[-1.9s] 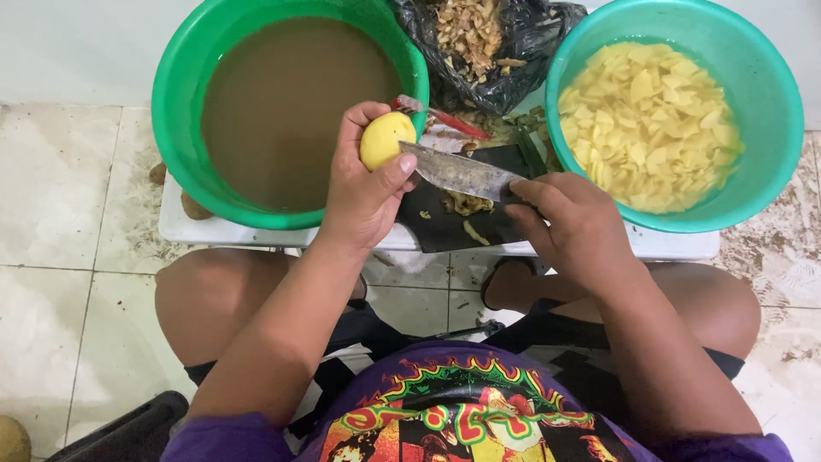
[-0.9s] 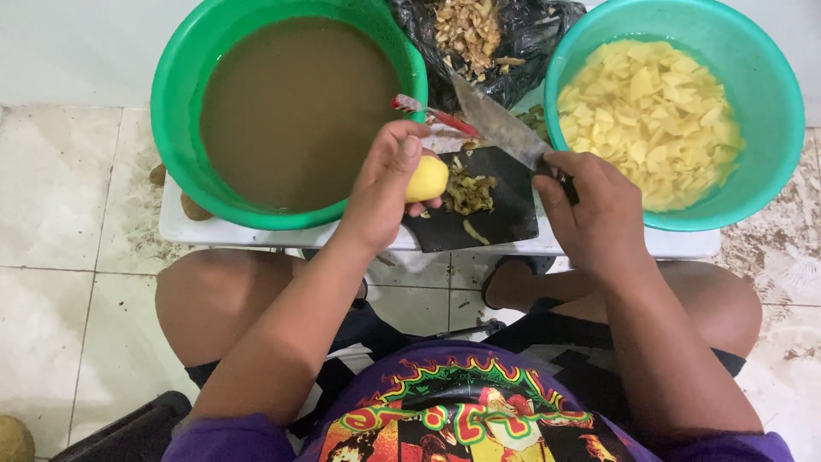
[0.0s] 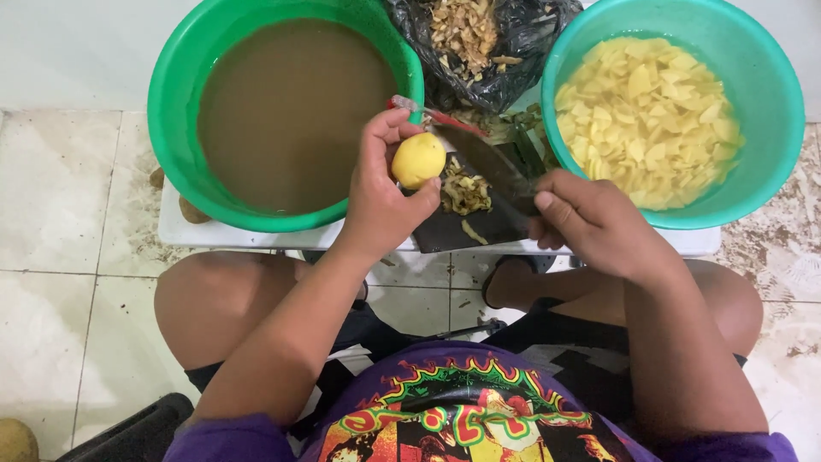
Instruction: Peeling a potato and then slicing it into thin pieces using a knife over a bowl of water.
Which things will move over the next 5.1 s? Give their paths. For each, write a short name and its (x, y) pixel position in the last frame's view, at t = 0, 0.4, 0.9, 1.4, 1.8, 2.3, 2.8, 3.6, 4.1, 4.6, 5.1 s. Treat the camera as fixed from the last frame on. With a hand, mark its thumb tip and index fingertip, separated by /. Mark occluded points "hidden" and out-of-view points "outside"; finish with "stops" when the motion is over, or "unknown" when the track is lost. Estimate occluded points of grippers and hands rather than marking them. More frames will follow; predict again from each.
peeled yellow potato: (418, 159) (423, 152) (405, 153) (404, 152) (401, 149) (398, 148) (396, 149) (448, 195) (443, 187) (425, 183) (423, 170)
large knife with dark handle: (500, 173) (517, 153) (506, 156) (499, 170) (488, 184) (481, 183) (477, 181) (519, 136) (527, 128) (523, 129) (518, 135)
left hand: (435, 184)/(402, 114) (425, 167)/(403, 116) (387, 148)/(399, 119) (387, 154)/(401, 120) (383, 155)/(390, 122) (379, 155)/(385, 123) (379, 161)/(382, 125) (451, 212)/(467, 163) (448, 195)/(448, 167) (404, 161)/(442, 146) (442, 204)/(426, 136)
right hand: (541, 194)/(532, 214) (557, 178)/(545, 198) (536, 186)/(536, 168) (531, 195)/(536, 169) (521, 207)/(527, 181) (519, 208)/(524, 183) (512, 209)/(520, 187) (549, 168)/(565, 149) (550, 163)/(570, 141) (546, 164)/(565, 142) (545, 168)/(562, 148)

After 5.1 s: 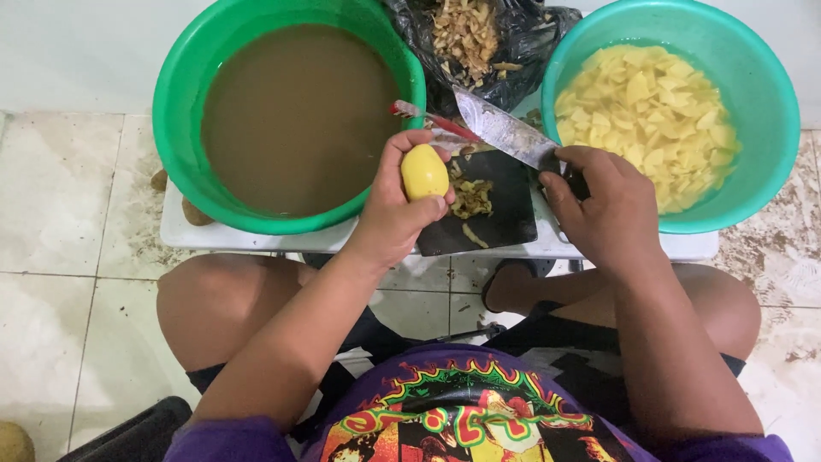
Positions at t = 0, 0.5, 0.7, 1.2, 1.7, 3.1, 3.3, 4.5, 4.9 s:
peeled yellow potato: (425, 173) (416, 169) (407, 160) (408, 154) (409, 155) (405, 159) (404, 160) (433, 187) (431, 176)
large knife with dark handle: (518, 140) (508, 155) (488, 186) (489, 192) (490, 195) (493, 188) (492, 187) (534, 144) (534, 142)
left hand: (444, 207)/(427, 140) (399, 160)/(412, 136) (389, 149)/(398, 123) (413, 194)/(397, 119) (427, 197)/(402, 114) (424, 190)/(410, 129) (425, 187)/(414, 132) (439, 180)/(444, 165) (455, 199)/(434, 154)
right hand: (545, 173)/(561, 152) (540, 185)/(553, 161) (526, 200)/(531, 179) (525, 210)/(530, 188) (526, 212)/(531, 191) (521, 202)/(531, 185) (524, 199)/(533, 184) (555, 176)/(577, 157) (556, 176)/(577, 156)

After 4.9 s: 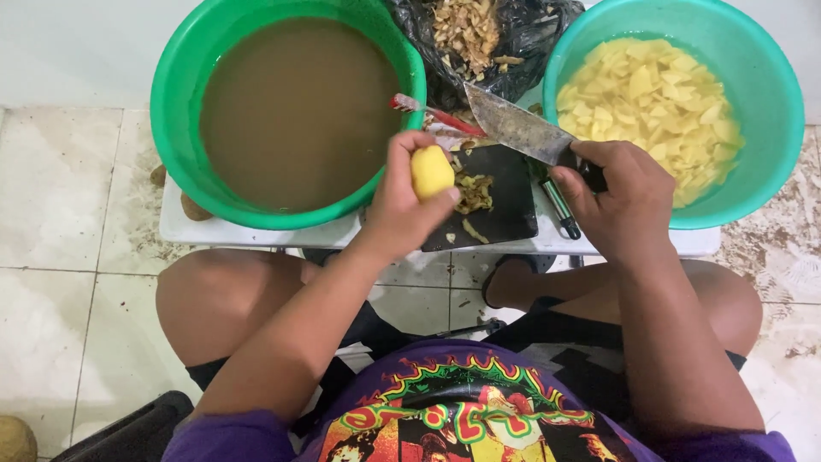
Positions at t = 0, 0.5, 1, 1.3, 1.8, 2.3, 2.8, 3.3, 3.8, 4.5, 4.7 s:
peeled yellow potato: (431, 171) (418, 167) (416, 150) (383, 130) (335, 155) (337, 106) (348, 101) (335, 106) (503, 79) (613, 122) (624, 134)
large knife with dark handle: (535, 136) (534, 134) (535, 136) (538, 134) (540, 132) (541, 131) (541, 130) (739, 55) outside (819, 88) (818, 89)
left hand: (455, 194)/(434, 148) (390, 137)/(430, 130) (386, 133)/(433, 143) (368, 119)/(373, 118) (332, 173)/(329, 138) (343, 127)/(319, 87) (350, 127)/(340, 88) (344, 124)/(331, 81) (505, 105)/(503, 59) (570, 145)/(577, 124) (581, 135)/(602, 127)
right hand: (557, 171)/(579, 150) (557, 171)/(580, 149) (557, 172)/(579, 148) (560, 170)/(582, 147) (562, 171)/(586, 145) (566, 168)/(589, 143) (563, 169)/(587, 143) (722, 108)/(743, 92) outside (805, 104)/(817, 87) (803, 103)/(818, 86)

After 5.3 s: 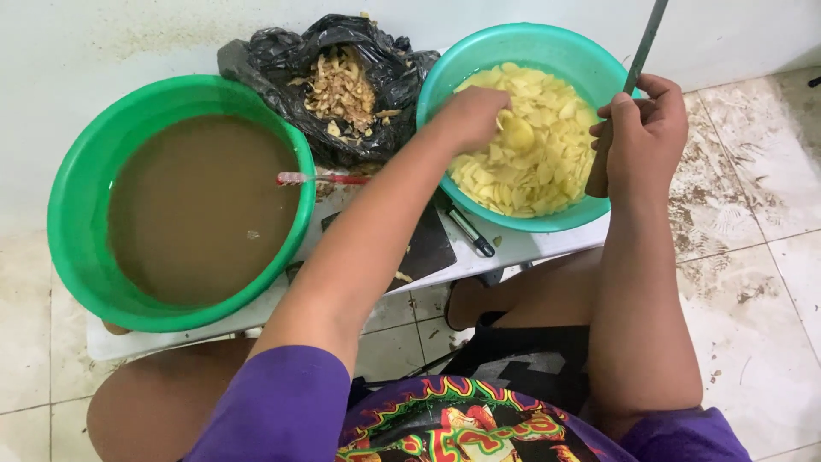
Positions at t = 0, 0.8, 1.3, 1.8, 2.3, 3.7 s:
large knife with dark handle: (631, 83) (633, 85) (628, 86) (624, 84) (623, 85) (613, 91)
left hand: (489, 130)/(506, 117) (496, 172)/(500, 175) (530, 126)/(538, 129) (449, 142)/(464, 145) (480, 157)/(487, 138) (491, 154)/(515, 140)
right hand: (625, 100)/(633, 81) (625, 101)/(632, 87) (621, 101)/(628, 87) (618, 99)/(623, 87) (616, 103)/(623, 88) (608, 100)/(615, 87)

